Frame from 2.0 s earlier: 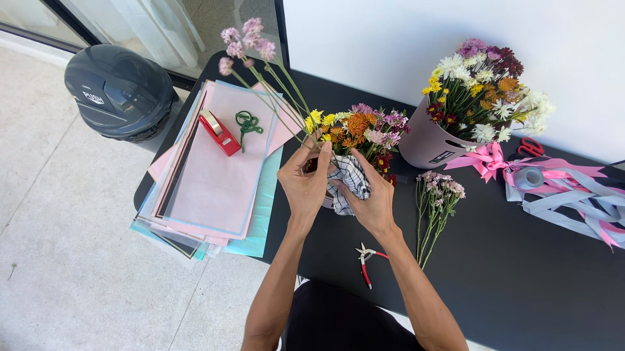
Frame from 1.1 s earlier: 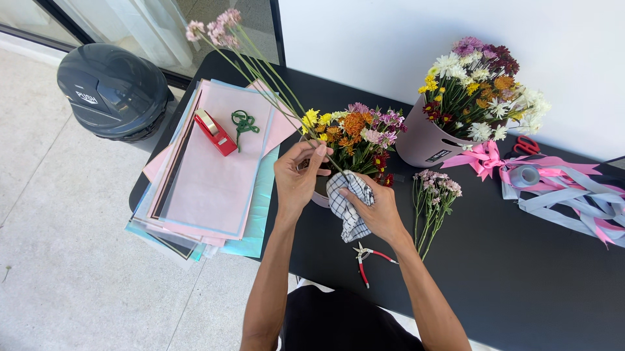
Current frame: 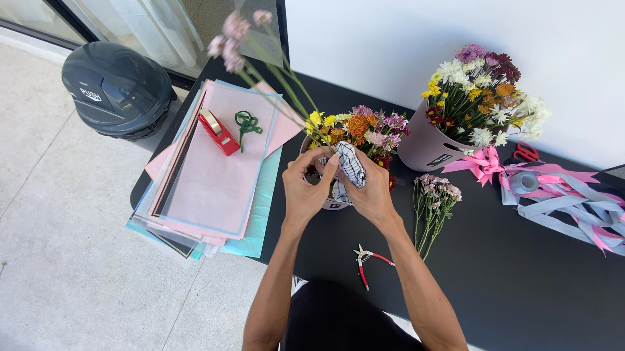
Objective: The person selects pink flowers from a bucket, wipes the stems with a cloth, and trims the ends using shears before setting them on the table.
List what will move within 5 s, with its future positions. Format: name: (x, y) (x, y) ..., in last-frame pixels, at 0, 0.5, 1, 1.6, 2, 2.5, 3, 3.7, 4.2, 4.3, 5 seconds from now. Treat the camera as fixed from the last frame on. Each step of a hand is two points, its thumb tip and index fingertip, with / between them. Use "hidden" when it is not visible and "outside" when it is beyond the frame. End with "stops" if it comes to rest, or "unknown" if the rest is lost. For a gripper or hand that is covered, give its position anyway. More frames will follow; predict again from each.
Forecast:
checked cloth: (349, 170) (344, 180) (361, 205) (355, 168) (355, 177) (359, 188) (363, 156) (348, 185) (339, 236) (325, 247) (327, 229)
pale pink flower spray: (278, 88) (292, 80) (258, 78) (272, 116) (296, 96) (225, 113) (240, 133) (248, 124) (183, 148) (204, 145) (275, 149)
left hand: (335, 155)/(332, 147) (336, 152)/(333, 151) (310, 136)/(308, 134) (343, 157)/(338, 152) (339, 160)/(342, 154) (310, 152)/(315, 149) (329, 159)/(332, 157) (333, 164)/(334, 163) (293, 150)/(291, 145) (300, 155)/(299, 152) (335, 173)/(336, 168)
right hand: (337, 168)/(343, 141) (336, 176)/(336, 157) (355, 208)/(361, 187) (341, 174)/(360, 143) (344, 172)/(348, 155) (356, 186)/(359, 168) (334, 181)/(368, 144) (341, 181)/(347, 163) (334, 227)/(343, 213) (318, 244)/(332, 226) (341, 258)/(347, 238)

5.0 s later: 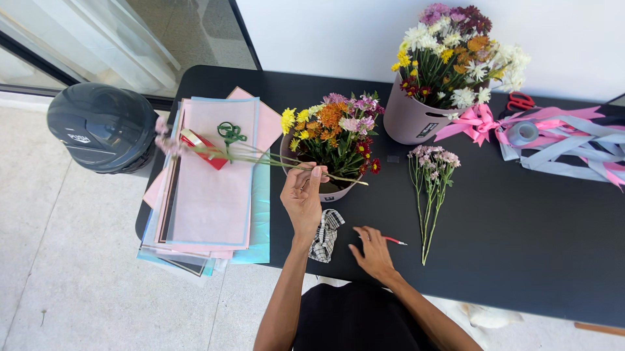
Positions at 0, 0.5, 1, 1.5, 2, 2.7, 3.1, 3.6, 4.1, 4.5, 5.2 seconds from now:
red-handled shears: (388, 240) (371, 240) (401, 238) (403, 231) (396, 231) (397, 232) (396, 234) (398, 238) (383, 248) stops
pale pink flower spray: (249, 159) (329, 139) (324, 162) (318, 177) (304, 178) (304, 175) (308, 174) (308, 174) (367, 163) (410, 171) (442, 188)
left hand: (314, 170)/(314, 164) (376, 182)/(378, 177) (377, 187)/(377, 186) (371, 194)/(372, 191) (360, 195)/(361, 193) (359, 193)/(359, 190) (363, 195)/(363, 193) (362, 197)/(364, 195) (382, 209)/(384, 201) (405, 223)/(406, 213) (437, 224)/(438, 218)
right hand: (347, 248)/(350, 227) (367, 259)/(379, 231) (398, 244)/(394, 232) (392, 236)/(387, 225) (389, 228)/(380, 225) (391, 228)/(381, 225) (389, 229)/(382, 236) (388, 234)/(387, 240) (375, 264)/(394, 244) (373, 260)/(392, 240) (435, 243)/(431, 238)

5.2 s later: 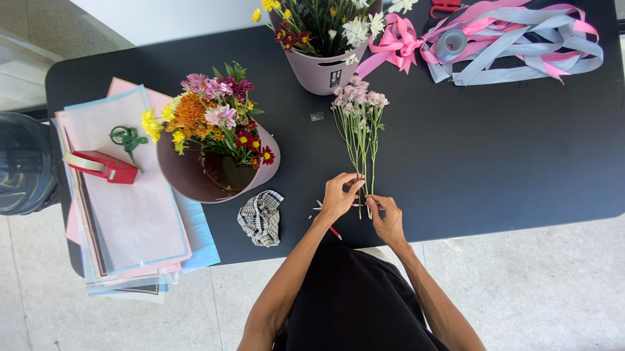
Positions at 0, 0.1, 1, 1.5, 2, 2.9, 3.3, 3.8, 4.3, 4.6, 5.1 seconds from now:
magenta daisy stem: hidden hidden hidden hidden hidden (231, 100) (231, 100) (225, 98) (202, 74) (180, 28) (134, 84)
single pale pink flower: (215, 116) (215, 116) (215, 116) (215, 116) (215, 116) (215, 114) (191, 146) (198, 176) (208, 171) (222, 113) (133, 188)
left hand: (365, 181)/(365, 174) (372, 180)/(371, 173) (376, 178)/(371, 174) (357, 195)/(356, 195) (299, 217)/(301, 234) (227, 135)/(229, 127) (207, 155)/(211, 143) (214, 176)/(204, 159) (222, 165)/(215, 141) (249, 144)/(230, 118) (202, 194)/(184, 159)
right hand: (369, 200)/(364, 196) (372, 198)/(371, 194) (372, 194)/(374, 193) (371, 194)/(372, 195) (349, 198)/(351, 195) (289, 194)/(288, 192) (294, 159)/(294, 152) (216, 120)/(236, 130) (183, 62)/(184, 60) (114, 7)/outside (99, 55)/(91, 43)

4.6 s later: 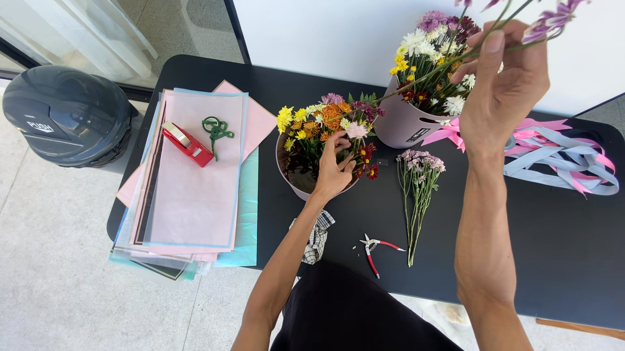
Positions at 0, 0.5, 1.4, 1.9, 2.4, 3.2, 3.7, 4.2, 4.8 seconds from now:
magenta daisy stem: (464, 59) (386, 81) (269, 141) (237, 167) (259, 169) (277, 164) (272, 176) (263, 177) (285, 171)
single pale pink flower: (355, 130) (269, 162) stops
left hand: (356, 162)/(348, 137) (307, 189)/(311, 154) (285, 152)/(283, 144) (282, 171)/(277, 168) (298, 172)/(294, 168) (295, 178)/(294, 175) (302, 181)/(290, 172) stops
right hand: (492, 36)/(482, 35) (416, 56)/(413, 49) (310, 132)/(272, 92) (297, 188)/(336, 153) (301, 207)/(321, 164) (296, 206)/(308, 167) (296, 204)/(312, 169) (290, 209)/(324, 164) (288, 221)/(311, 172)

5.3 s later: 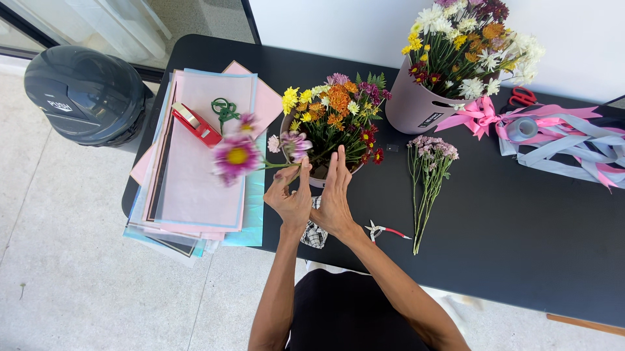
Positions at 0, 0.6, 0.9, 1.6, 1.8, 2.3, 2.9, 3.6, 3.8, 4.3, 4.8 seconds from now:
checked cloth: (313, 230) (313, 230) (313, 230) (318, 219) (337, 221) (332, 164) (334, 190) (329, 166) (314, 173) (341, 197) (311, 221)
magenta daisy stem: (273, 161) (288, 157) (260, 162) (217, 172) (218, 168) (257, 117) (247, 108) (252, 99) (254, 94) (179, 111) (251, 123)
left hand: (305, 164)/(295, 154) (301, 164)/(295, 155) (290, 161)/(285, 152) (269, 172)/(265, 169) (272, 166)/(268, 166) (314, 158)/(313, 156) (289, 144)/(288, 139) (309, 147)/(303, 146) (299, 148)/(295, 144) (239, 138)/(234, 133) (282, 146)/(279, 145)
right hand: (292, 199)/(324, 151) (290, 199)/(312, 156) (302, 192)/(320, 159) (327, 226)/(320, 218) (345, 228)/(346, 222) (323, 179)/(341, 148) (337, 192)/(334, 172) (322, 182)/(329, 153) (318, 178)/(321, 143) (343, 203)/(343, 182) (312, 224)/(326, 200)

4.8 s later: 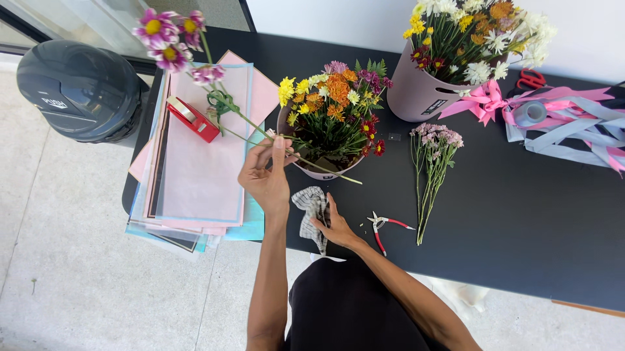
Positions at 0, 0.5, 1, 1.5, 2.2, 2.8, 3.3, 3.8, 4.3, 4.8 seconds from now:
red-handled shears: (381, 226) (387, 224) (402, 221) (438, 218) (418, 218) (400, 229) (379, 230) (375, 236) (377, 241) (375, 227)
magenta daisy stem: (244, 117) (304, 115) (324, 114) (339, 112) (341, 115) (357, 127) (408, 134) (432, 152) (436, 161) (439, 165)
left hand: (277, 141)/(274, 139) (327, 146)/(328, 138) (343, 145)/(345, 138) (361, 144)/(362, 137) (361, 150)/(360, 143) (367, 159)/(369, 153) (402, 176)/(399, 168) (426, 192)/(419, 185) (440, 189)/(431, 186) (448, 187)/(438, 186)
right hand: (313, 217)/(327, 192) (371, 244)/(391, 211) (376, 229)/(389, 216) (395, 231)/(376, 219) (392, 219)/(374, 220) (381, 225)/(375, 241) (368, 245)/(383, 226) (360, 242)/(378, 226) (370, 242)/(385, 221) (433, 242)/(431, 237)

